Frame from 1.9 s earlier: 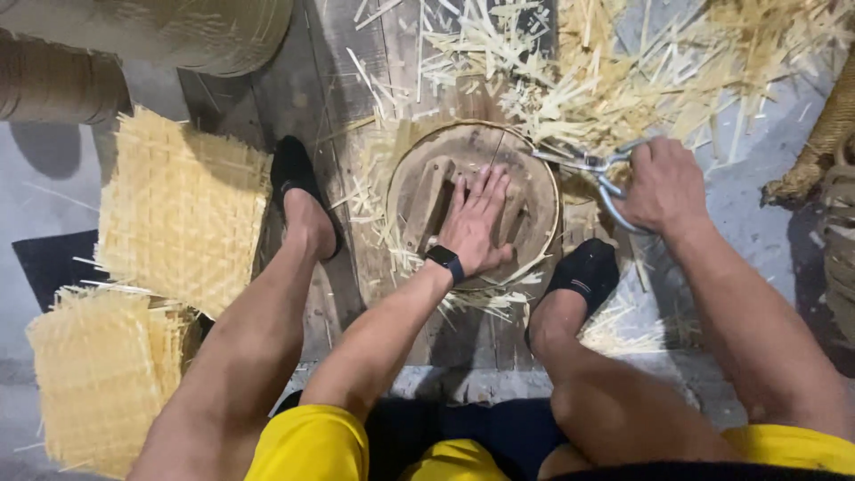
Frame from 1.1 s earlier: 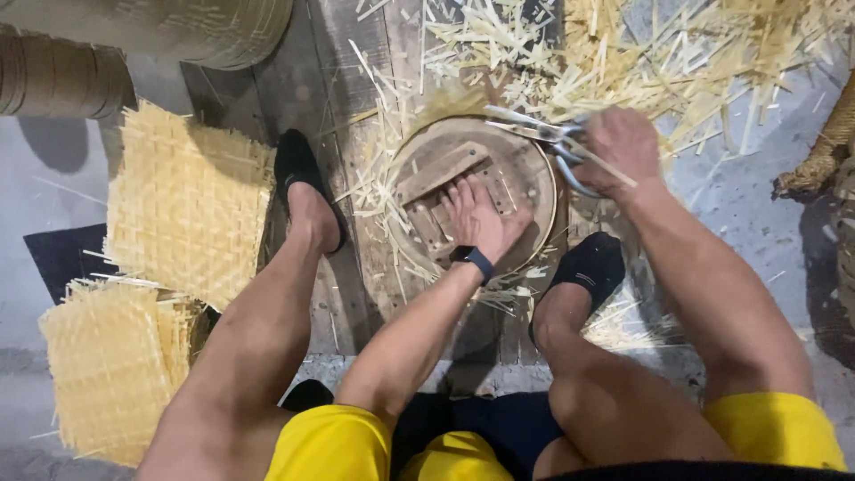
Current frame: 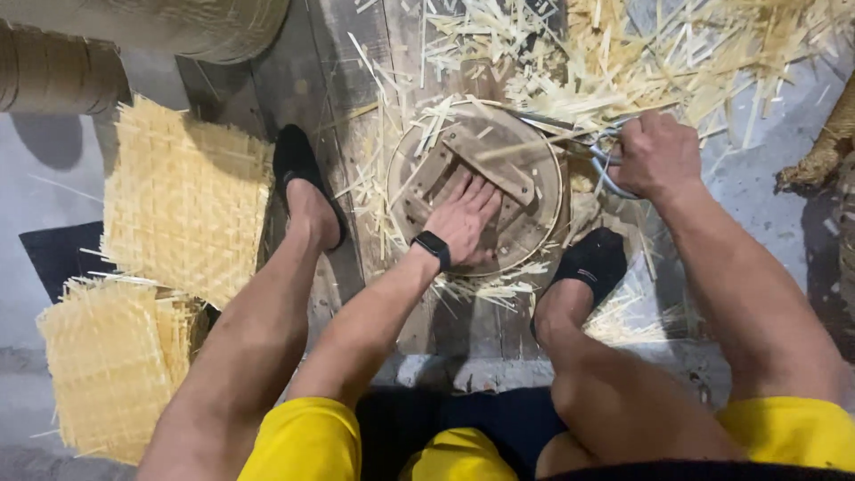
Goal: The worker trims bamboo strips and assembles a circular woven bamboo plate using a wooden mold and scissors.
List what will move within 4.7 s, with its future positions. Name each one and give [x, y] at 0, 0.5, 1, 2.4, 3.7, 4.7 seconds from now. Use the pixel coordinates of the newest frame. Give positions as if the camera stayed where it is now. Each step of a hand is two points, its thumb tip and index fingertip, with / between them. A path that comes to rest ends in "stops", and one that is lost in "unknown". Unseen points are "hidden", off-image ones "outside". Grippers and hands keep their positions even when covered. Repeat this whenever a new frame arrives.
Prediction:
metal scissors: [588, 144] [617, 135] [687, 112] stops
round wooden mold: [474, 190] [473, 196] [474, 208] [500, 183] [545, 156] hidden
round woven bamboo plate: [474, 190] [473, 196] [474, 208] [500, 182] [480, 86] [497, 183]
left hand: [489, 259]/[494, 193] [467, 264]/[498, 205] [465, 133]/[471, 103] [419, 182]/[413, 181] [427, 163]/[407, 114] [424, 100]/[435, 109]
right hand: [608, 157]/[628, 139] [634, 142]/[655, 143] [591, 192]/[604, 185] [587, 195]/[591, 184] [589, 153]/[548, 125] [657, 166]/[633, 145]

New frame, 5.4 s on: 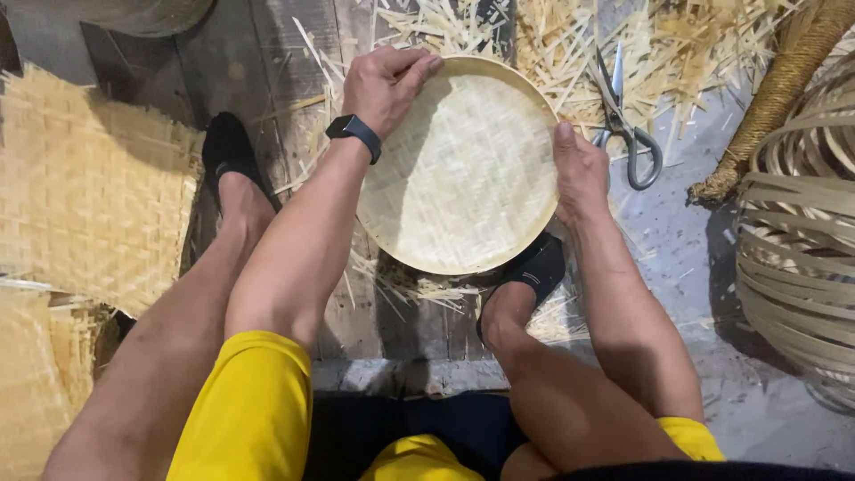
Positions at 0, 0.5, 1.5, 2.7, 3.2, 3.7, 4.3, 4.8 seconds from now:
round woven bamboo plate: [458, 166] [454, 171] [452, 172] outside hidden hidden hidden hidden
square woven bamboo mat: [94, 187] [94, 187] [94, 187] [94, 187] [94, 187] [94, 187] [76, 208] [15, 205]
left hand: [435, 61]/[430, 56] [437, 67]/[422, 64] [444, 70]/[421, 59] outside outside outside [179, 244]/[153, 232] [81, 248]/[81, 244]
right hand: [564, 127]/[536, 129] [558, 152]/[539, 129] [557, 185]/[540, 172] [537, 225]/[533, 221] [537, 223]/[535, 221] [536, 228]/[534, 223] [535, 225]/[534, 221] [543, 221]/[543, 221]

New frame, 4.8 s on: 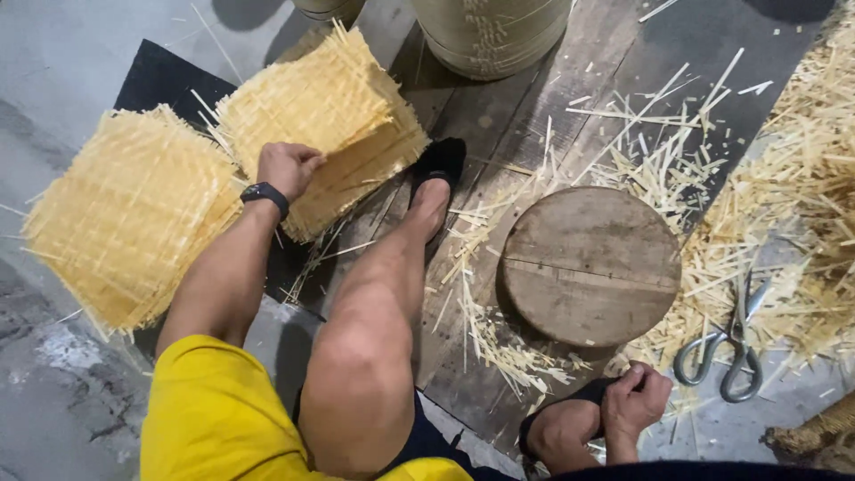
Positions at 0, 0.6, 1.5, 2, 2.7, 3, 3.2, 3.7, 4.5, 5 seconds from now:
square woven bamboo mat: [305, 107] [321, 119] [325, 110] [496, 206] [598, 266] [605, 263] [613, 260] [625, 260] [559, 260] [608, 290]
left hand: [322, 159]/[319, 156] [356, 189]/[340, 180] [318, 141]/[315, 142] [496, 287]/[494, 280] [529, 251]/[514, 229] [525, 235]/[510, 227] [531, 237]/[515, 230] [547, 257]/[530, 256] [511, 234]/[487, 199] [677, 258]/[690, 271]
right hand: [637, 369]/[635, 370] [638, 367]/[637, 370] [644, 364]/[642, 366] [683, 366]/[665, 361] [654, 337]/[656, 341] [621, 313]/[654, 292] [584, 306]/[607, 272] [584, 307]/[606, 274] outside outside

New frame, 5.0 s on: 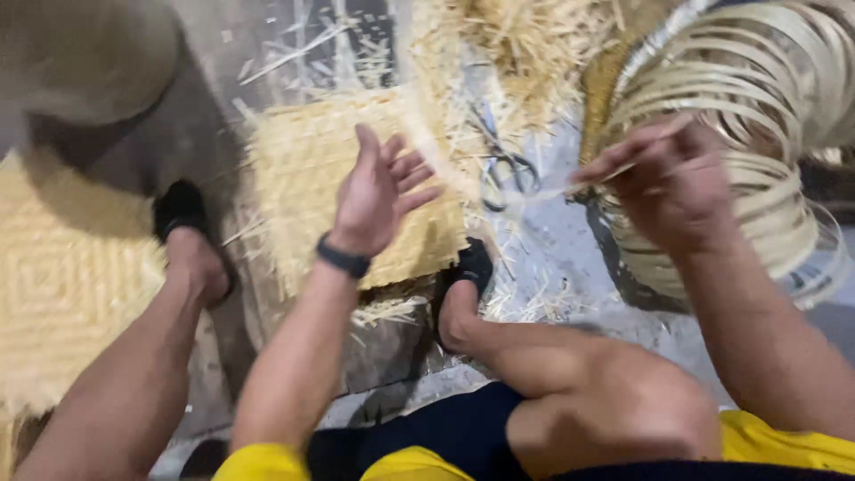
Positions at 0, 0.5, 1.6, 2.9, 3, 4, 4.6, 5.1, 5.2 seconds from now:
square woven bamboo mat: [354, 194] [354, 194] [354, 194] [354, 194] [354, 194] [351, 207] [362, 212] [361, 217] [362, 227]
thin bamboo hoop: [534, 73] [396, 166] [364, 197] [372, 203] [371, 204] [366, 223] [370, 221] [368, 225] [368, 233]
left hand: [358, 139]/[390, 139] [258, 176]/[284, 187] [278, 219]/[275, 217] [295, 229]/[289, 226] [293, 227]/[288, 225] [348, 144]/[347, 155] [339, 142]/[339, 161] [308, 162]/[306, 195] [290, 172]/[298, 189]
right hand: [654, 142]/[648, 144] [496, 77]/[493, 120] [442, 178]/[445, 169] [445, 188]/[446, 186] [445, 188]/[446, 186] [363, 149]/[365, 142] [409, 161]/[410, 162] [408, 156]/[412, 172] [420, 161]/[423, 172]

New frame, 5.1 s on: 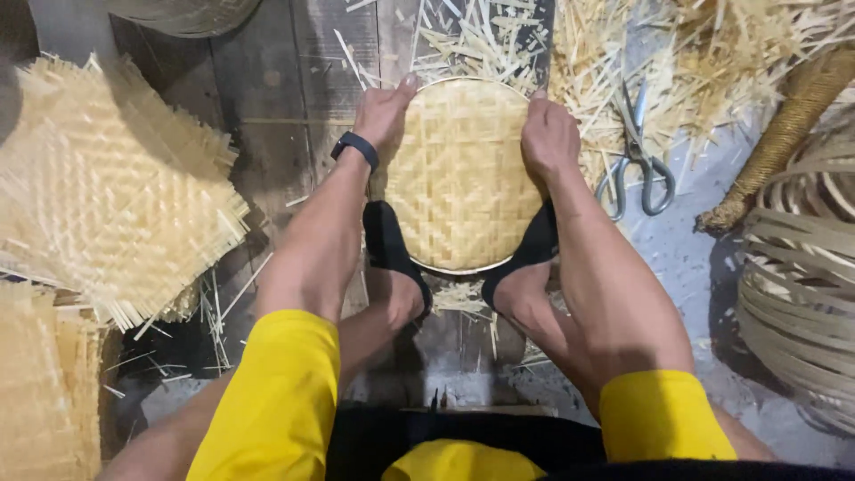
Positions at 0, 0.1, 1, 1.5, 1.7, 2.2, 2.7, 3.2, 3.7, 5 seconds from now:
metal scissors: [633, 154] [633, 154] [633, 154] [633, 154] [633, 154] [617, 193] [588, 209] [593, 182] [594, 169] [576, 165]
round wooden mold: hidden hidden hidden [494, 169] [493, 181] [489, 164] [482, 172] [476, 178] [473, 175] [456, 187]
square woven bamboo mat: [462, 175] [460, 182] [463, 149] [493, 163] [491, 175] [491, 165] [485, 173] [478, 180] [472, 179] [453, 187]
thin bamboo hoop: [462, 175] [460, 184] [463, 151] [494, 169] [492, 180] [489, 164] [484, 172] [476, 178] [473, 175] [456, 187]
left hand: [411, 84]/[400, 122] [389, 92]/[392, 112] [357, 144]/[371, 160] [384, 115]/[409, 110] [432, 119]/[401, 117] [535, 188]/[522, 133] [526, 195]/[524, 143] [510, 214]/[523, 155] [480, 230]/[523, 185] [469, 246]/[476, 189]
right hand: [537, 101]/[532, 120] [550, 110]/[547, 124] [543, 176]/[550, 182] [599, 166]/[576, 163] [609, 171]/[621, 162] [608, 215]/[616, 209] [572, 218]/[591, 211] [581, 193]/[601, 184] [580, 187]/[601, 182] [570, 183]/[585, 174]

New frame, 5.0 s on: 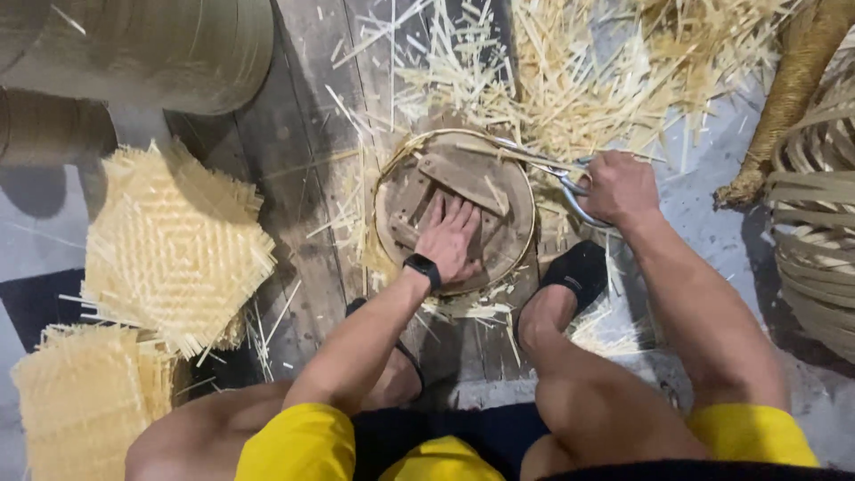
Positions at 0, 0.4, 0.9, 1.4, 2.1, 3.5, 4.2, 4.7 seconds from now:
metal scissors: [561, 171] [565, 168] [544, 172] [551, 173] [541, 169] [543, 170] [536, 163] [623, 183]
left hand: [477, 266]/[475, 210] [476, 240]/[452, 196] [503, 230]/[455, 177] [498, 253]/[473, 184] [463, 284]/[491, 218] [469, 278]/[477, 224] [454, 278]/[477, 239] [458, 276]/[478, 237]
right hand: [575, 188]/[591, 177] [569, 191]/[594, 182] [565, 188]/[582, 178] [567, 189]/[586, 173] [565, 190]/[574, 172] [561, 185]/[580, 173] [547, 181]/[564, 153] [620, 193]/[636, 187]

